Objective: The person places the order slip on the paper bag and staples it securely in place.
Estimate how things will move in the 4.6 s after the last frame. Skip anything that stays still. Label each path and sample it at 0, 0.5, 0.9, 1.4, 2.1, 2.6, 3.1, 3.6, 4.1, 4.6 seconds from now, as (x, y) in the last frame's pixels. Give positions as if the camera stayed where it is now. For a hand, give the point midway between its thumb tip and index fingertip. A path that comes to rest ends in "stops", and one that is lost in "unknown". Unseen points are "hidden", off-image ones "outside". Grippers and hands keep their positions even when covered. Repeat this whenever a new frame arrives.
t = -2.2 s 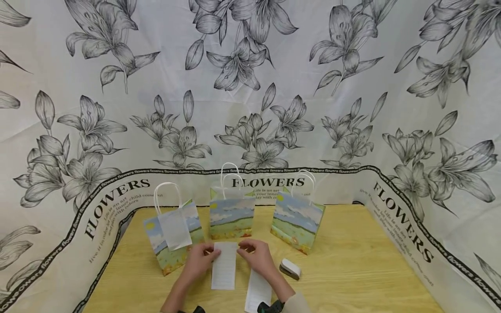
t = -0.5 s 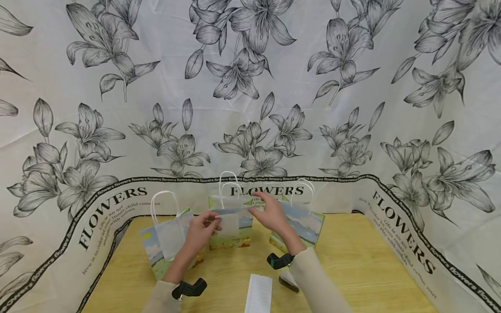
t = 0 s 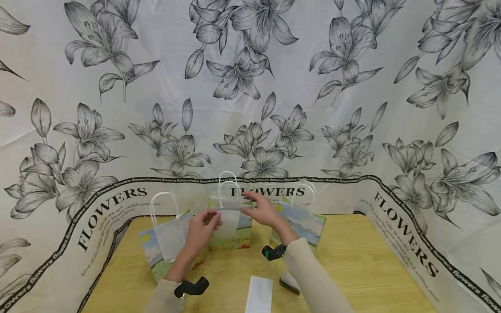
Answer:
left hand: (228, 214) (229, 213) (231, 211) (232, 203) (233, 206) (235, 207) (237, 206) (238, 207) stops
right hand: (249, 200) (251, 205) (248, 206) (248, 208) (249, 209) (247, 211) (248, 208) (249, 207) (249, 208) (253, 207)

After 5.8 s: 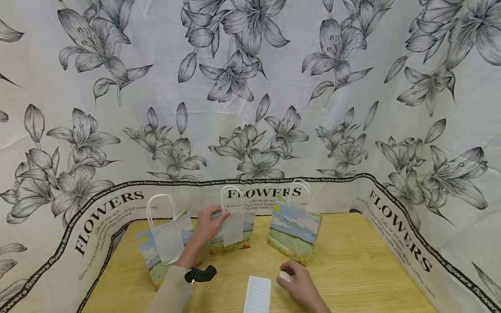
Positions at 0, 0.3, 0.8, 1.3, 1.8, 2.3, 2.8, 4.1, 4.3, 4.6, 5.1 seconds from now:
small white and grey stapler: (287, 277) (288, 278) (287, 278) (280, 270) (273, 261) (266, 245) (261, 228) (241, 213) (239, 212) stops

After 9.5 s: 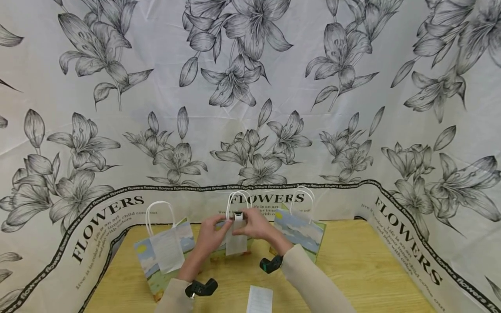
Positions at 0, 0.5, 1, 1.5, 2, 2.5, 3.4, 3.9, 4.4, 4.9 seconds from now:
small white and grey stapler: (238, 221) (238, 219) (237, 219) (237, 219) (238, 219) (238, 219) (242, 216) (256, 226) (273, 240) (279, 265)
left hand: (242, 219) (245, 221) (246, 222) (247, 222) (248, 222) (247, 223) (242, 221) (239, 212) (230, 217) (225, 260)
right hand: (240, 228) (240, 226) (242, 225) (242, 226) (242, 225) (243, 226) (248, 215) (264, 225) (280, 238) (285, 261)

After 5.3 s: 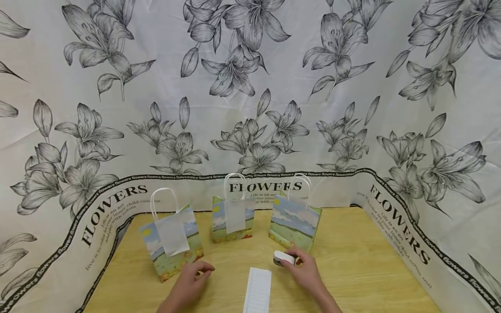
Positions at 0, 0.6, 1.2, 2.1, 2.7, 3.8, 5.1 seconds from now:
white paper order slip: (258, 292) (258, 292) (258, 292) (258, 278) (247, 277) (265, 239) (277, 231)
small white and grey stapler: (283, 259) (289, 269) (290, 278) stops
landscape-print paper bag: (294, 225) (294, 225) (294, 225) (294, 225) (294, 225) (294, 227) (278, 235)
left hand: (223, 269) (236, 282) (252, 277) (262, 271) (253, 259) (268, 225) (279, 211)
right hand: (289, 256) (295, 265) (297, 275) (300, 265) (329, 221) (314, 207) (299, 213)

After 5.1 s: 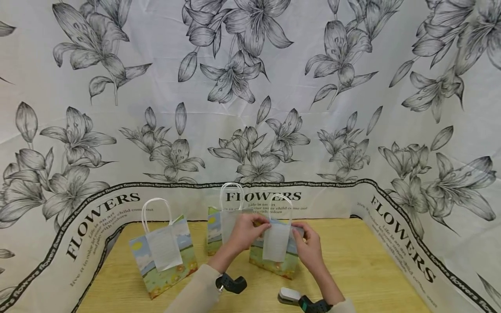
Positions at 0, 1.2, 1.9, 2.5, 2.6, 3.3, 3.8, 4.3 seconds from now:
small white and grey stapler: (289, 296) (289, 296) (289, 296) (288, 297) (289, 297) (290, 291) (292, 281) (297, 259)
right hand: (300, 226) (293, 226) (296, 226) (297, 282) (293, 289) (292, 286) (295, 272) (301, 253)

